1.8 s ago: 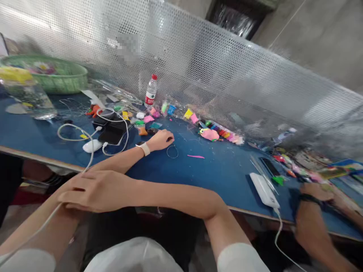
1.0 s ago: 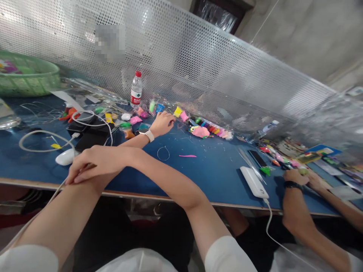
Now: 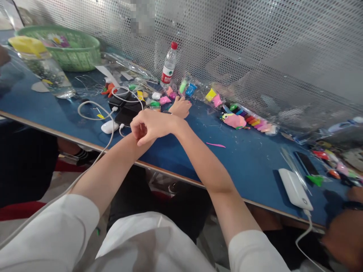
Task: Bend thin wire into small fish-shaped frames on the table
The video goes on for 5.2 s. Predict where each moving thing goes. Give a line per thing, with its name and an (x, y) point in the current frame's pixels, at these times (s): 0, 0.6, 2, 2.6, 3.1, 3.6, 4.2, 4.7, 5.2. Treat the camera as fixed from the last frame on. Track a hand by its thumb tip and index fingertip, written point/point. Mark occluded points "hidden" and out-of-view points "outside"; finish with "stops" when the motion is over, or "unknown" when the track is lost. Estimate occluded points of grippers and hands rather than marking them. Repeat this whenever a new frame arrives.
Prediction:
right hand: (139, 141)/(139, 139) (132, 141)/(126, 140) (130, 147)/(128, 148) (126, 136)/(116, 140) (113, 134)/(104, 140) (199, 111)/(197, 111) (202, 116)/(200, 117) (199, 114)/(196, 115) (198, 114)/(192, 112)

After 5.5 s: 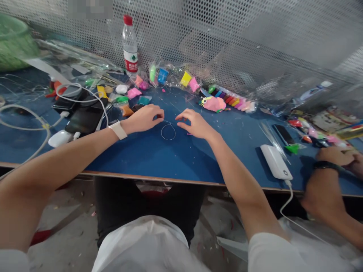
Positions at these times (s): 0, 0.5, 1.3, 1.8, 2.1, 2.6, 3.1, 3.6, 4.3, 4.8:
thin silver wire loop: (168, 132) (167, 132) (170, 119) (173, 119) stops
left hand: (162, 119)/(163, 122) (161, 125)/(162, 128) (167, 113)/(165, 116) (170, 111)/(170, 115) (168, 113)/(171, 115) (171, 115)/(171, 115) (171, 116)/(169, 115) (172, 122)/(171, 113) (172, 116)/(169, 115) (173, 117)/(170, 115)
right hand: (178, 123)/(174, 123) (175, 129)/(172, 130) (176, 113)/(175, 118) (176, 112)/(177, 114) (176, 111)/(177, 114) (176, 110)/(177, 114) (178, 109)/(177, 113) (179, 108)/(179, 111) (177, 109)/(177, 113) (178, 111)/(178, 113)

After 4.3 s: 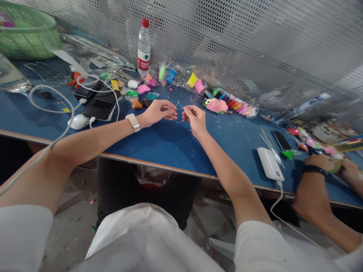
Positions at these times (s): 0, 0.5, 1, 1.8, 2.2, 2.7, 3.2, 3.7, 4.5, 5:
thin silver wire loop: (179, 113) (179, 114) (179, 116) (177, 119) (177, 120) (176, 121) (176, 120) stops
left hand: (178, 112)/(175, 111) (178, 112)/(175, 111) (179, 115)/(175, 115) stops
right hand: (183, 106)/(182, 109) (184, 107)/(183, 110) (182, 108)/(182, 111) (179, 110)/(179, 114) (177, 111)/(178, 115) (175, 111)/(177, 117) (175, 110)/(177, 116) (174, 111)/(181, 111) (180, 112)/(178, 108) (179, 111)/(176, 108)

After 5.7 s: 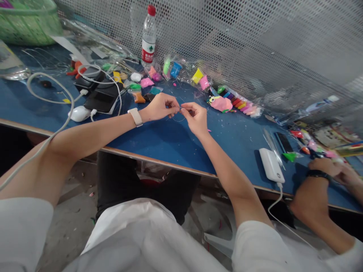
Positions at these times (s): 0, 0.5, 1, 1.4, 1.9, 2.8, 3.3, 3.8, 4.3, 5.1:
right hand: (180, 108)/(179, 108) (179, 113)/(179, 109) (175, 116)/(180, 115) (182, 105)/(183, 115) (184, 108)/(182, 104) (180, 108)/(185, 107) (179, 112)/(182, 108) (179, 109)/(183, 112) (183, 106)/(185, 102) (181, 106)/(185, 102)

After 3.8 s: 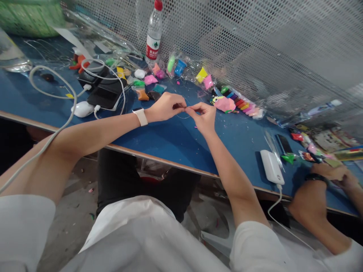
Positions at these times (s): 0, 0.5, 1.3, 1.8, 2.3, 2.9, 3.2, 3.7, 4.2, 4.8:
right hand: (184, 108)/(187, 111) (188, 105)/(190, 100) (186, 105)/(189, 101) (183, 112)/(186, 106) (182, 112)/(185, 112) (186, 107)/(190, 102) (188, 107)/(186, 105) (185, 107)/(183, 108) (183, 111)/(183, 110) (184, 109)/(179, 110)

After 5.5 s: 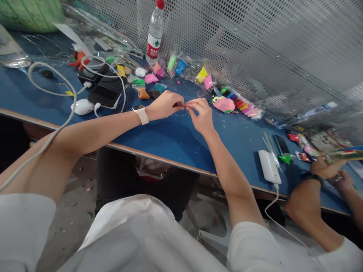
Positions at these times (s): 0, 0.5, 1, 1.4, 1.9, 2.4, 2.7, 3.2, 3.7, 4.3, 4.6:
thin silver wire loop: (181, 110) (182, 111) (183, 112) (183, 112) (187, 110) (189, 108) (189, 109) (191, 108) (191, 107) (190, 105) (188, 103)
left hand: (182, 108)/(182, 110) (181, 110)/(181, 113) (181, 111)/(181, 115) (185, 108)/(184, 109) (187, 109)/(187, 105) (188, 110)/(186, 101) (190, 111)/(185, 104) (192, 110)/(184, 111) (191, 111)/(184, 111) (187, 106)/(183, 105) (183, 102)/(184, 102)
right hand: (185, 106)/(183, 109) (185, 108)/(183, 112) (184, 108)/(184, 113) (187, 107)/(184, 107) (193, 100)/(189, 106) (195, 99)/(190, 105) (195, 99)/(191, 104) (201, 95)/(193, 104) (195, 93)/(189, 106) (194, 100)/(191, 106) (192, 97)/(186, 103)

